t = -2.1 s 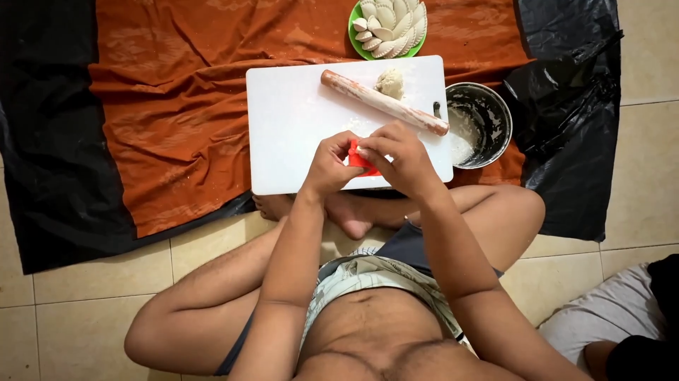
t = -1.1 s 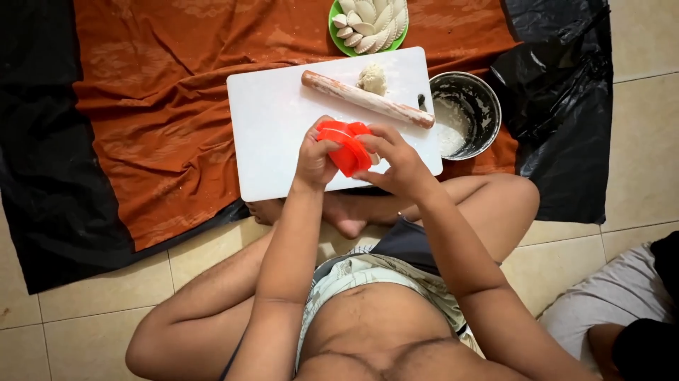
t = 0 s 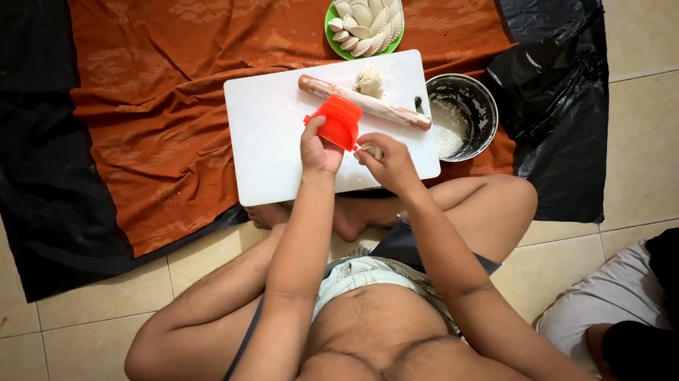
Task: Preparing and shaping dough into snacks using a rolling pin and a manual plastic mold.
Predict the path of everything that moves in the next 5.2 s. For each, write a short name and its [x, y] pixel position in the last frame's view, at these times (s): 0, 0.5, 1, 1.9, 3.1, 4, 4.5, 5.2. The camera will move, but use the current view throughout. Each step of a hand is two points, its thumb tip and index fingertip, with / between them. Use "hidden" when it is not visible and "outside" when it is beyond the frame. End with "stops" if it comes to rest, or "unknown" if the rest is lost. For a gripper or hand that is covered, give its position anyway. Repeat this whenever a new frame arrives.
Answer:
red plastic dumpling mold: [336, 122] [348, 150] [371, 136] [322, 148] stops
crimped dumpling: hidden hidden [346, 135] [257, 113] outside hidden hidden hidden
clump of dough trimmings: [370, 151] [393, 134] stops
left hand: [325, 118]/[319, 111] [339, 139]/[337, 120] [321, 155]/[300, 127] [268, 121]/[258, 112] [338, 20]/[344, 9] [359, 19]/[360, 20] [368, 33]/[375, 23] [364, 50]/[367, 39]
right hand: [359, 154]/[359, 142] [363, 152]/[365, 150] [380, 144]/[384, 148] [353, 163]/[365, 145] [378, 135]/[380, 125] [362, 143]/[362, 137] [362, 144]/[361, 138] [362, 150]/[362, 143]

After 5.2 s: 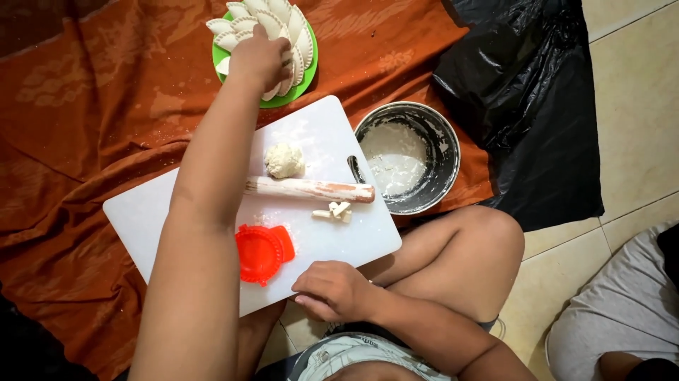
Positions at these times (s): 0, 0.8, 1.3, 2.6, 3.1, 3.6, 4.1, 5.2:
red plastic dumpling mold: [258, 253] [258, 253] [258, 253] [182, 305] [143, 338] stops
ball of dough: [284, 161] [284, 161] [284, 161] [359, 261] [323, 289] [308, 277] [279, 290] [297, 290]
left hand: [282, 70]/[281, 55] [253, 41]/[249, 39] [261, 53]/[255, 37] [239, 278]/[209, 263] [316, 331]/[308, 287] [278, 283]/[301, 281] [250, 260]/[273, 269] [256, 286]/[287, 288]
right hand: [299, 298]/[297, 291] [304, 296]/[301, 287] [303, 295]/[301, 290] [368, 272]/[369, 250] [327, 298]/[336, 277] [319, 286]/[321, 264] [276, 342]/[264, 321] [300, 317]/[291, 291]

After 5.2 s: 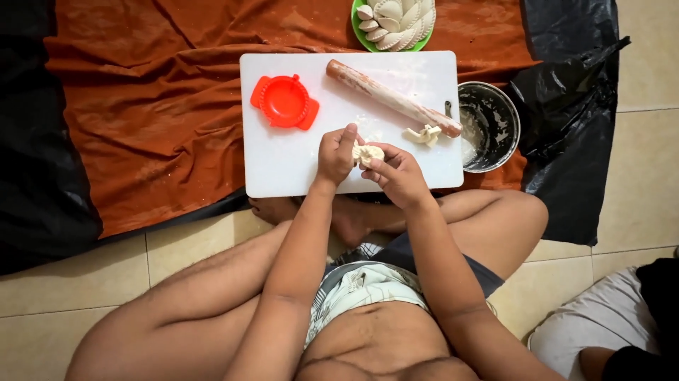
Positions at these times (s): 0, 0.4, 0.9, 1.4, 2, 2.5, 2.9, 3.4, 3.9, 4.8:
ball of dough: [367, 155] [371, 145] [368, 148] [327, 139] [332, 140] [317, 129] [322, 141] [346, 135] [314, 123] [310, 147]
clump of dough trimmings: [425, 134] [425, 134] [425, 134] [428, 135] [385, 131] [367, 138] [350, 145] [365, 146] [355, 146] [347, 140]
left hand: [350, 125]/[362, 148] [357, 118]/[361, 139] [367, 129]/[356, 145] [321, 111]/[328, 127] [333, 119]/[334, 118] [326, 118]/[321, 112] [316, 112]/[322, 124] [360, 138]/[351, 115] [324, 124]/[315, 108] [301, 117]/[310, 138]
right hand: [373, 162]/[368, 146] [360, 164]/[372, 129] [361, 159]/[373, 147] [424, 142]/[431, 133] [393, 137]/[391, 122] [356, 144]/[349, 137] [345, 154]/[351, 131] [362, 148]/[362, 136] [375, 137]/[379, 130] [346, 144]/[349, 136]

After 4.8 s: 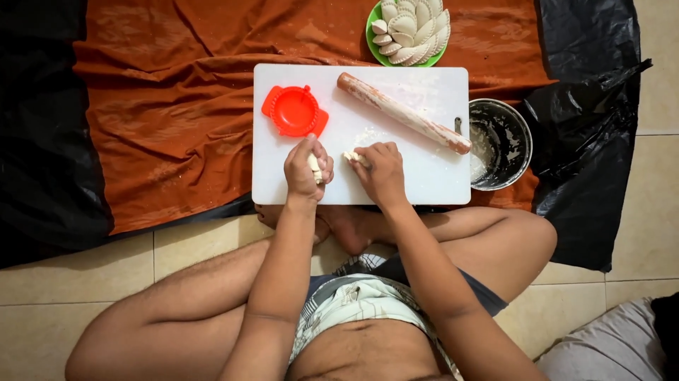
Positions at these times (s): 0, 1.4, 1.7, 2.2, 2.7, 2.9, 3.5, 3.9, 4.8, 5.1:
ball of dough: [315, 167] [417, 81] [434, 77] stops
clump of dough trimmings: [353, 158] [358, 160] [363, 160] [372, 159] [381, 158] [380, 158] [381, 162] [382, 164] hidden hidden
left hand: [308, 134]/[316, 156] [326, 136]/[330, 125] [323, 137]/[320, 120] [313, 134]/[318, 127] [324, 139]/[327, 134] [320, 137]/[324, 131] [318, 136]/[320, 131] [320, 138]/[320, 132] [325, 140]/[324, 134] [326, 141]/[325, 135]
right hand: [352, 162]/[355, 153] [412, 81]/[413, 71] [340, 162]/[340, 158] [369, 176]/[359, 160] [387, 166]/[378, 155] [388, 172]/[377, 162] [403, 178]/[391, 165] [392, 173]/[382, 160] [391, 172]/[382, 155] [361, 144]/[352, 137]

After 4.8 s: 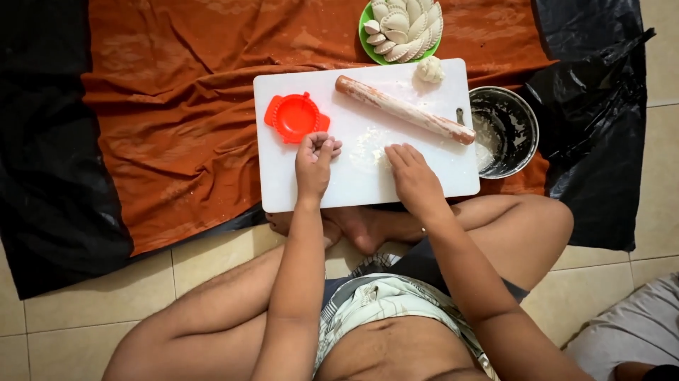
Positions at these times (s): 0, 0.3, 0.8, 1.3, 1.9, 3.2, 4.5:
floured wooden rolling pin: [405, 109] [405, 109] [405, 109] [405, 109] [405, 109] [418, 81] [422, 80]
right hand: [397, 167]/[387, 151] [365, 143]/[356, 137] [393, 139]/[379, 131] [437, 111]/[429, 101] [392, 86]/[384, 80] [460, 111]/[460, 96] [366, 114]/[356, 109]

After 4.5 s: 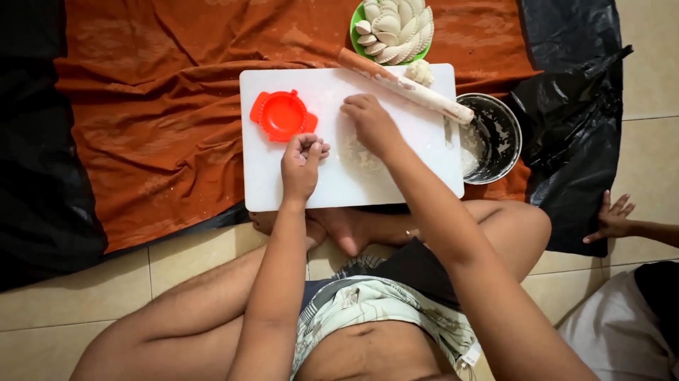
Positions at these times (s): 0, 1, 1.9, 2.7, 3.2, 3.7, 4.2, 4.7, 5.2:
clump of dough trimmings: hidden hidden [423, 135] [377, 102] [426, 158] [329, 159] [359, 149] hidden hidden
left hand: [317, 144]/[317, 140] [318, 141]/[318, 136] [319, 144]/[319, 140] [318, 145]/[317, 142] [322, 145]/[321, 142] [308, 138]/[326, 147] [332, 111]/[373, 118] [337, 120]/[359, 119] [327, 123]/[330, 145]
right hand: [352, 116]/[342, 111] [375, 164]/[357, 150] [404, 148]/[424, 120] [368, 110]/[370, 93] [433, 128]/[429, 142] [354, 182]/[345, 146] [372, 148]/[355, 133] [383, 120]/[375, 161] [387, 155]/[354, 143]

